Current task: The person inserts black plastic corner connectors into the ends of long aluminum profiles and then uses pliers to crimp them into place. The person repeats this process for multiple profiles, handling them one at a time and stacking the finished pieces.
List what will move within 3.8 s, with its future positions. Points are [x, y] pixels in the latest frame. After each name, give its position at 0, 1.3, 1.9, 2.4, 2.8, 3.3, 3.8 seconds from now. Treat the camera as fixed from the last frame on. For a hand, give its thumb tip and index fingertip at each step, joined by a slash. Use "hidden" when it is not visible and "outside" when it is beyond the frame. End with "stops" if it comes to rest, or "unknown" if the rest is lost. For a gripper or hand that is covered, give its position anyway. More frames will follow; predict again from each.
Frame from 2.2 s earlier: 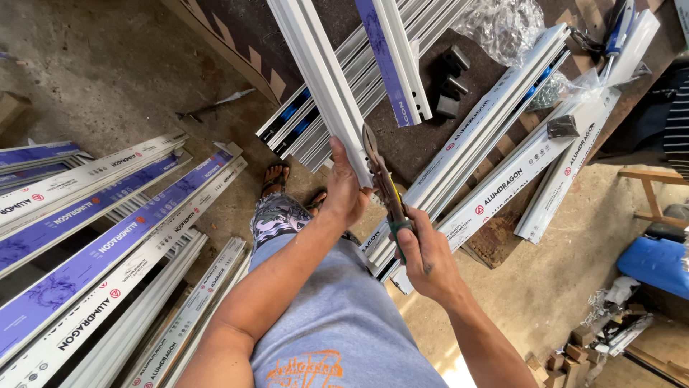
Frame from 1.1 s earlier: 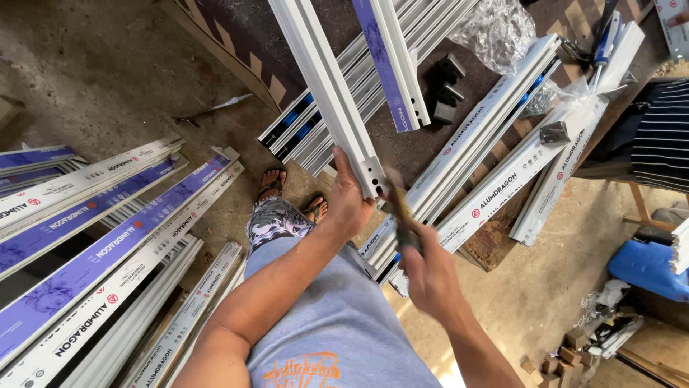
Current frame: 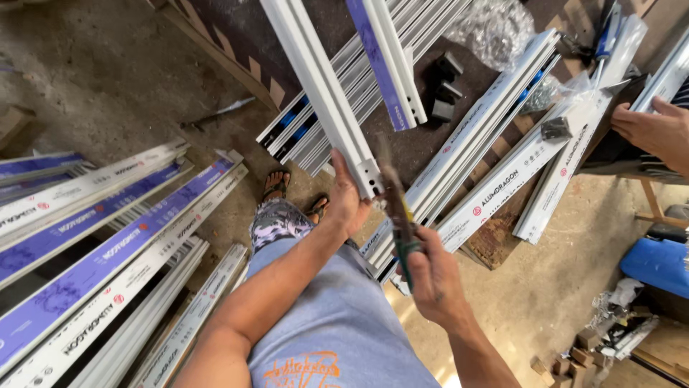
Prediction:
green-handled metal snips: [399, 219] [433, 238] [412, 232] [422, 248] [418, 248] [442, 271] [463, 293]
white aluminum profile: [319, 88] [327, 81] [325, 44] [306, 13] [315, 13] [321, 13] [308, 1]
left hand: [329, 161]/[369, 158] [340, 157]/[375, 161] [348, 150]/[388, 164] [348, 160]/[381, 162] [351, 153]/[389, 166] [351, 148]/[389, 162] [341, 142]/[380, 156]
right hand: [414, 252]/[405, 232] [417, 284]/[470, 247] [404, 268]/[445, 240] [414, 283]/[456, 254] [410, 285]/[454, 255] [418, 293]/[477, 279] [413, 301]/[469, 294]

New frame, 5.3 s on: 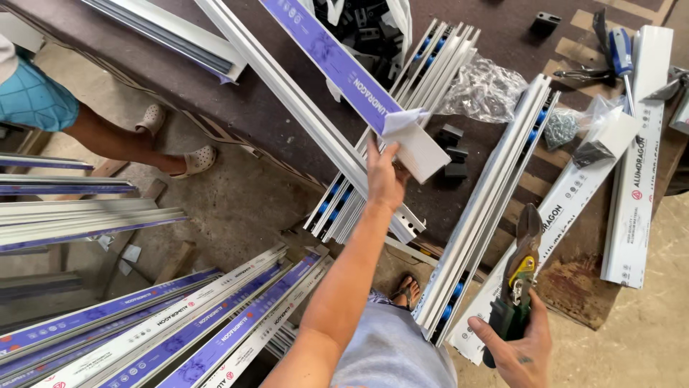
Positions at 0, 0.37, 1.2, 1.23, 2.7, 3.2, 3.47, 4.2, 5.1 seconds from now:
green-handled metal snips: [519, 278] [496, 271] [472, 244] [476, 248] [464, 231] [454, 237] [472, 235] [502, 274] [538, 311]
aluminum profile with purple film: [339, 73] [345, 95] [322, 81] [319, 79] [320, 72] [307, 69] [315, 71] [309, 71] [315, 69]
left hand: [397, 147]/[379, 129] [386, 146]/[411, 139] [388, 149]/[407, 151] [387, 151]/[409, 153] [388, 158]/[415, 157] [385, 156]/[412, 154] [386, 157]/[413, 158] [379, 154]/[410, 159] [363, 149]/[395, 151]
right hand: [473, 325]/[516, 292] [475, 309]/[524, 279] [488, 296]/[515, 242] [487, 293]/[518, 241] [480, 272]/[495, 226] [475, 284]/[488, 232] [487, 276]/[503, 236] [489, 297]/[528, 262] [494, 334]/[570, 311]

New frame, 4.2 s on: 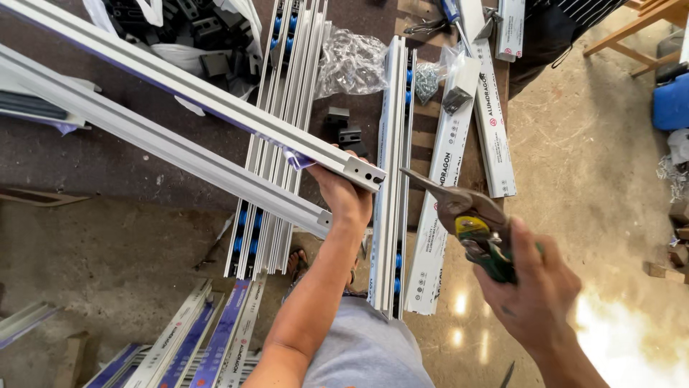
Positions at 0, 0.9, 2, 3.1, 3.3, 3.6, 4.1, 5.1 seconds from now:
green-handled metal snips: [476, 232] [510, 246] [468, 250] [432, 222] [452, 220] [425, 223] [429, 209] [464, 218]
aluminum profile with purple film: [194, 92] [202, 90] [289, 125] [232, 95] [228, 88] [229, 95] [225, 90] [221, 97]
left hand: [305, 157]/[338, 151] [290, 160]/[324, 150] [310, 175]/[341, 163] [299, 148]/[324, 143] [292, 146]/[325, 140] [292, 145]/[326, 138] [285, 147]/[323, 143] [288, 152]/[319, 146]
right hand: [469, 255]/[500, 215] [478, 282]/[527, 235] [454, 292]/[476, 237] [438, 265]/[453, 212] [448, 268]/[477, 216] [438, 264]/[451, 212] [437, 255]/[456, 206] [447, 272]/[481, 213]

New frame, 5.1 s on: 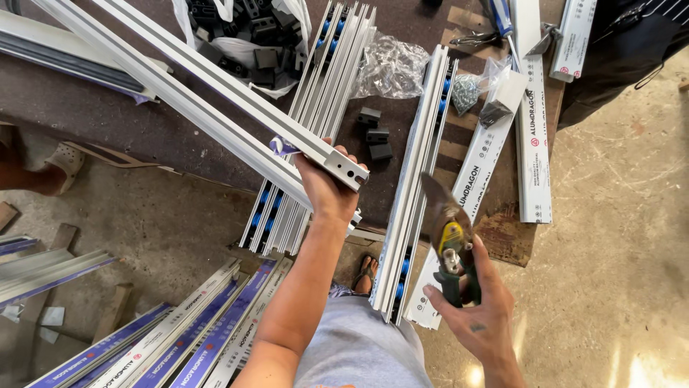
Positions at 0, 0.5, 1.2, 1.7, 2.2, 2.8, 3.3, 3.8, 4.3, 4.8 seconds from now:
green-handled metal snips: [452, 242] [463, 263] [436, 260] [392, 276] [387, 275] [410, 255] [384, 97] [368, 94] stops
white aluminum profile: [194, 113] [194, 113] [194, 113] [261, 150] [251, 145] [252, 148] [211, 122] [234, 133] [198, 145] [173, 140]
aluminum profile with purple film: [231, 91] [285, 96] [314, 120] [314, 120] [314, 120] [314, 120] [314, 120] [314, 120] [229, 120] [192, 120]
left hand: [297, 148]/[328, 147] [342, 117]/[345, 121] [303, 227]/[297, 223] [334, 207]/[333, 202] [330, 205]/[332, 200] [330, 205]/[330, 199] [348, 192]/[346, 190] [339, 189]/[350, 183] [241, 142]/[238, 142] [259, 119]/[258, 116]
right hand: [431, 295]/[478, 242] [436, 313]/[454, 267] [413, 312]/[437, 263] [385, 325]/[411, 271] [392, 322]/[410, 270] [404, 305]/[434, 253] [387, 129]/[397, 99] [385, 113]/[391, 96] [356, 224]/[382, 166] [368, 230]/[388, 185]

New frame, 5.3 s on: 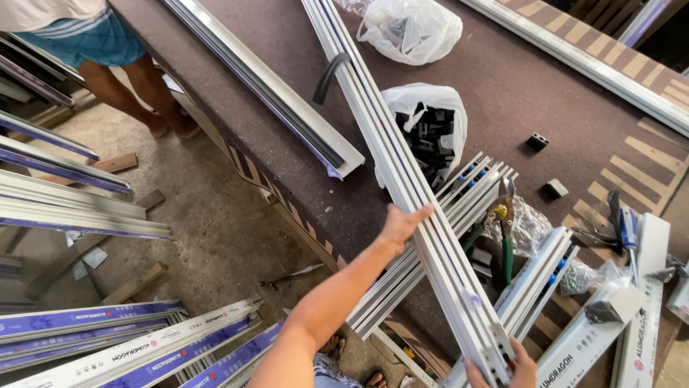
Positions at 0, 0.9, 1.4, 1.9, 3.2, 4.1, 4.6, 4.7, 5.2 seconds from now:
white aluminum profile: [390, 172] [378, 166] hidden hidden [372, 171] stops
aluminum profile with purple film: [407, 167] [399, 154] hidden hidden [377, 156] stops
aluminum profile with white printed film: [279, 363] [279, 363] [279, 363] outside outside outside [293, 360] [313, 316] [297, 153]
aluminum profile with purple film: [237, 361] [237, 361] [237, 361] outside outside outside [325, 361] [344, 317] [315, 151]
left hand: [431, 210]/[406, 208] [303, 345]/[301, 335] outside outside outside unknown
right hand: [473, 360]/[502, 335] [437, 262]/[467, 235] [329, 319]/[341, 285] outside unknown

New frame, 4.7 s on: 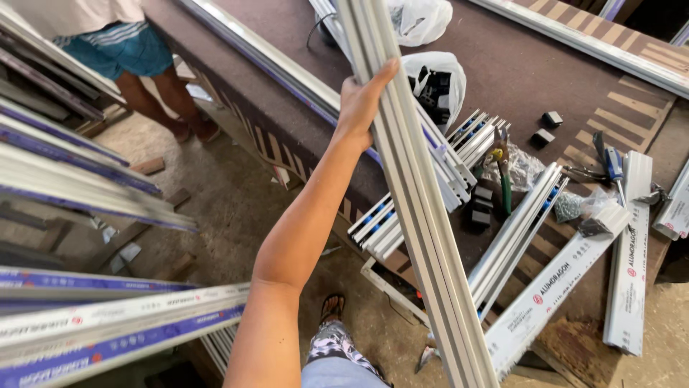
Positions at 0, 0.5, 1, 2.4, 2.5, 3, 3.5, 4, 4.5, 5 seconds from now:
green-handled metal snips: [500, 162] [500, 162] [500, 162] [500, 162] [500, 162] [500, 162] [500, 162] [500, 149] [588, 173] [544, 309]
aluminum profile with white printed film: [409, 194] [364, 103] [335, 49] [430, 123] [426, 130] [429, 133] [408, 117] [420, 102] stops
aluminum profile with purple film: [431, 194] [377, 109] [349, 63] [418, 136] [395, 154] [420, 139] [420, 111] stops
left hand: [390, 65]/[373, 77] [355, 76]/[356, 80] [332, 41]/[333, 47] [362, 121]/[356, 120] [369, 119]/[364, 120] [391, 125]/[380, 123] [405, 162]/[384, 151] [420, 227]/[419, 226] [441, 183]/[448, 171] [555, 282]/[559, 283]
right hand: [419, 369]/[465, 348] [419, 239]/[453, 221] [382, 131]/[406, 113] [459, 242]/[507, 232] [459, 243]/[513, 233] [455, 247]/[494, 244] [516, 218]/[529, 209] [477, 160]/[510, 164] [536, 176]/[566, 161] [558, 370]/[507, 321]

